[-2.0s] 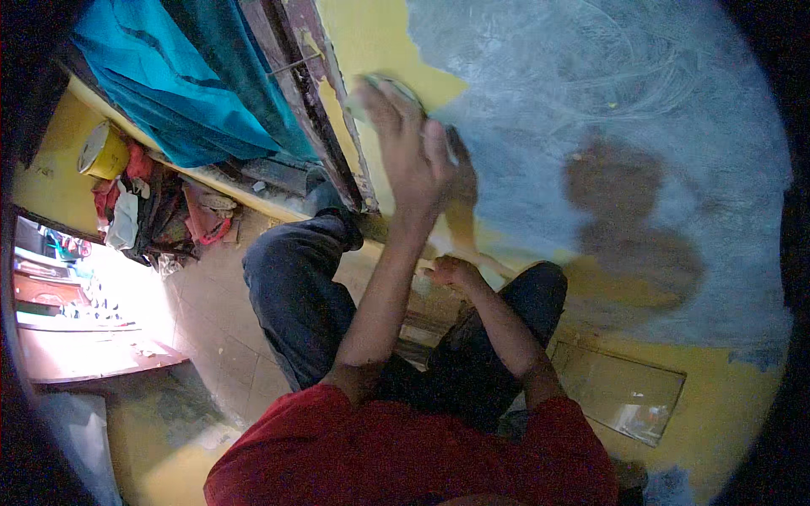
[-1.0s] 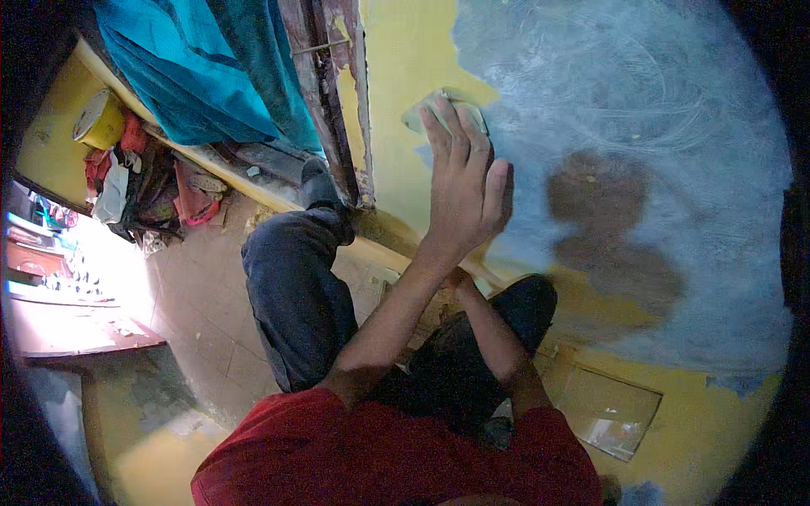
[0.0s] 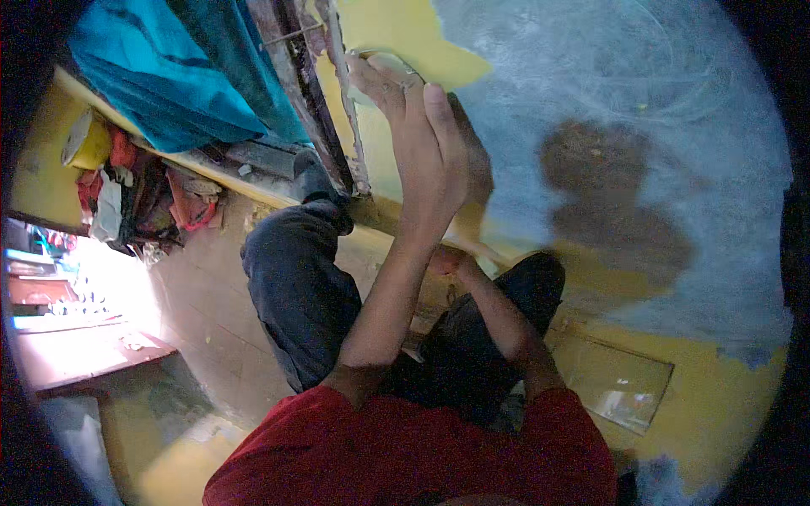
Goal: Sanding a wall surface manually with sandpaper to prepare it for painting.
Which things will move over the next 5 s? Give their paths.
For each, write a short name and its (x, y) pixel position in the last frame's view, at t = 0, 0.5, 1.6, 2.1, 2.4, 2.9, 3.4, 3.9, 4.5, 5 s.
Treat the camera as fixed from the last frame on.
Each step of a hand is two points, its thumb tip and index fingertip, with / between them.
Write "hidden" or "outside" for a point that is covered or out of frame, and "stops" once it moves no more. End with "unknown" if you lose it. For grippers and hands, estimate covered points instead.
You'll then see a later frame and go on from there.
pale green sandpaper sheet: (383, 76) (439, 128) (418, 130) (423, 137) (450, 164) (427, 159) (433, 163) (418, 170) (438, 166) (405, 153)
left hand: (447, 97)/(410, 72) (475, 139)/(434, 114) (456, 142)/(415, 116) (456, 153)/(428, 139) (491, 178)/(480, 160) (459, 167)/(444, 149) (442, 161)/(462, 156) (444, 163)/(446, 156) (478, 174)/(453, 154) (433, 164)/(423, 144)
right hand: (421, 256)/(435, 255) (422, 259)/(434, 256) (417, 253)/(426, 247) (422, 254)/(429, 246) (429, 257)/(435, 247) (418, 253)/(422, 241) (422, 261)/(424, 252) (413, 260)/(431, 260) (418, 259)/(422, 254) (424, 252)/(428, 248)

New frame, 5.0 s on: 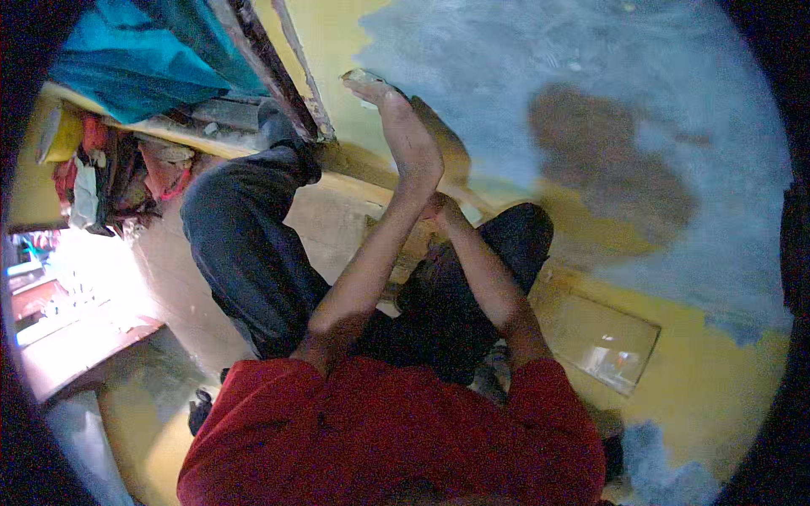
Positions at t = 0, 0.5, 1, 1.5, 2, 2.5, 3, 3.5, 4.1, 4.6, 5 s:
pale green sandpaper sheet: (364, 86) (323, 114) (377, 48) (441, 18) outside hidden hidden hidden hidden hidden hidden
left hand: (394, 94)/(386, 77) (303, 104)/(334, 85) (431, 80)/(392, 50) (534, 87)/(472, 10) outside unknown
right hand: (398, 196)/(402, 193) (362, 211)/(371, 207) (371, 209)/(388, 212) (404, 204)/(408, 205) (375, 202)/(391, 207) (389, 208)/(409, 209) (381, 202)/(401, 200) (389, 203)/(406, 201) (382, 201)/(404, 203) (386, 197)/(408, 202) (373, 194)/(401, 200)

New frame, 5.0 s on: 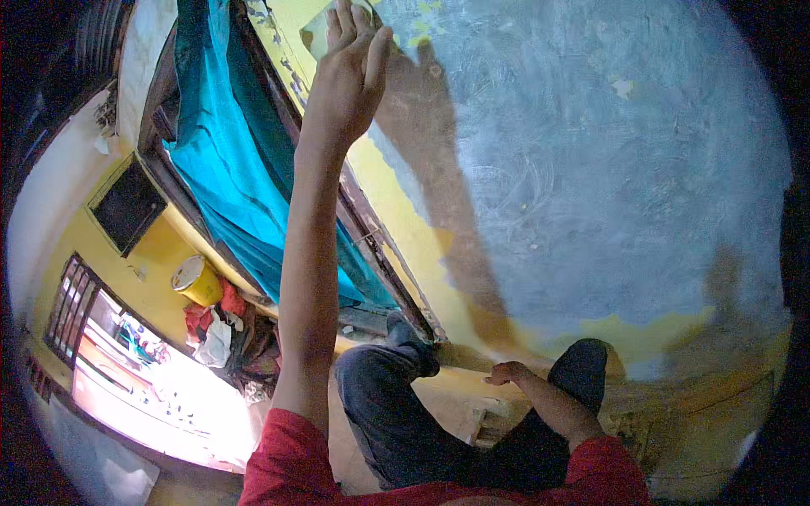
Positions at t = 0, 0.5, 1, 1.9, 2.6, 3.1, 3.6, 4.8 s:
pale green sandpaper sheet: (337, 30) (345, 18) (359, 50) (398, 41) (315, 45) (340, 70) (411, 62) (378, 25)
left hand: (386, 44)/(365, 19) (410, 34)/(382, 2) (424, 66)/(385, 28) (469, 57)/(423, 23) (367, 45)/(330, 26) (399, 91)/(369, 59) (500, 104)/(450, 48) (449, 54)/(422, 19)
right hand: (482, 381)/(506, 383) (482, 381)/(501, 383) (479, 380)/(495, 382) (516, 379)/(534, 384) (482, 381)/(503, 384) (485, 381)/(505, 384) (508, 369)/(513, 371) (483, 381)/(502, 384)

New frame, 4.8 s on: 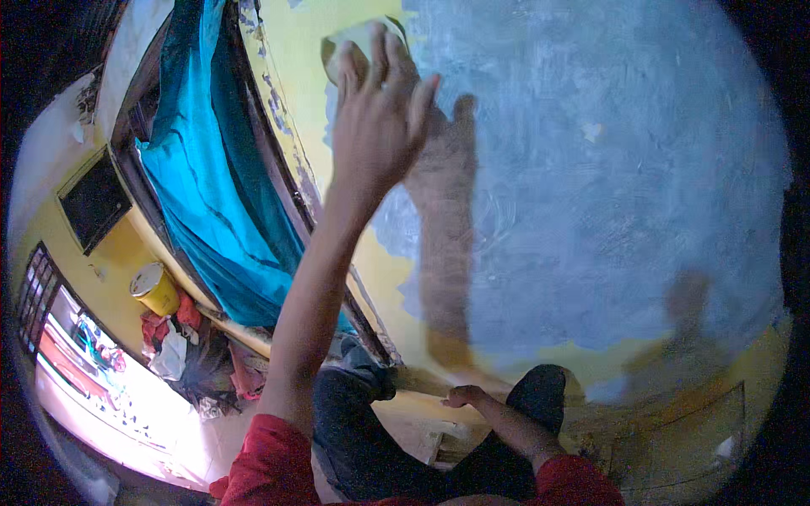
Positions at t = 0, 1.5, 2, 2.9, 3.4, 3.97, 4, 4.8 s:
pale green sandpaper sheet: (362, 52) (386, 43) (381, 34) (364, 42) (339, 103) (343, 100) (344, 95) (353, 54)
left hand: (427, 87)/(405, 50) (309, 202)/(357, 201) (365, 248)/(398, 274) (383, 258)/(421, 286) (413, 269)/(433, 292) (449, 295)/(460, 307) (450, 297)/(460, 309) (447, 302)/(449, 311)
right hand: (440, 404)/(459, 407) (357, 110)/(370, 44) (368, 96)/(376, 24) (345, 113)/(351, 34) (352, 157)/(318, 110) (335, 139)/(332, 72) (333, 150)/(329, 90) (335, 109)/(336, 41)

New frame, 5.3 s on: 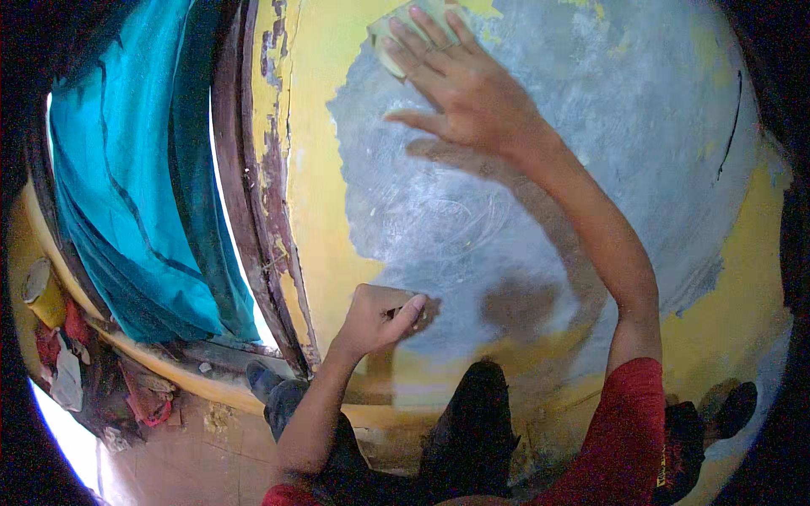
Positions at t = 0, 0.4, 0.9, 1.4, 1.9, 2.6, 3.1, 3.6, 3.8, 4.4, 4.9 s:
pale green sandpaper sheet: (414, 37) (478, 22) (474, 46) (460, 45) (447, 63) (485, 58) (496, 30) (472, 39) (505, 23) (499, 24) (499, 31)
left hand: (421, 299)/(413, 312) (416, 296)/(415, 310) (373, 275)/(394, 306) (280, 253)/(305, 268) (304, 247)/(327, 262) (318, 252)/(337, 264) (314, 224)/(343, 249) (270, 150)/(312, 155) (350, 169)/(362, 171) (368, 209)/(376, 207) (380, 216)/(385, 217)
right hand: (387, 126)/(392, 41) (412, 88)/(434, 9) (440, 100)/(448, 47) (442, 102)/(445, 44) (418, 122)/(433, 53) (452, 120)/(463, 57) (455, 76)/(486, 19) (457, 90)/(471, 33) (469, 63)/(487, 11) (455, 60)/(468, 7) (446, 85)/(464, 21)

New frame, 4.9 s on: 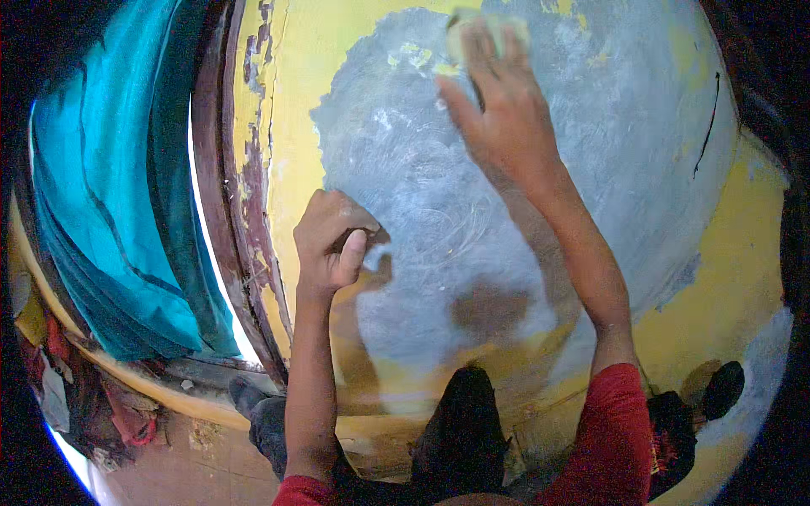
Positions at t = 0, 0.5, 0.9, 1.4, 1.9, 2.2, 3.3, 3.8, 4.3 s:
pale green sandpaper sheet: (489, 42) (445, 65) (475, 27) (419, 47) (457, 23) (474, 12) (496, 7) (515, 18) (503, 28)
left hand: (368, 226)/(372, 227) (383, 230)/(384, 237) (383, 229)/(380, 233) (386, 230)/(381, 235) (388, 229)/(384, 237) (388, 233)/(386, 240) stops
right hand: (433, 95)/(454, 32) (396, 136)/(419, 64) (412, 89)/(440, 19) (382, 141)/(391, 54) (422, 56)/(460, 11) (406, 55)/(450, 2) (451, 43)/outside (470, 51)/(505, 10) (446, 78)/(483, 22)

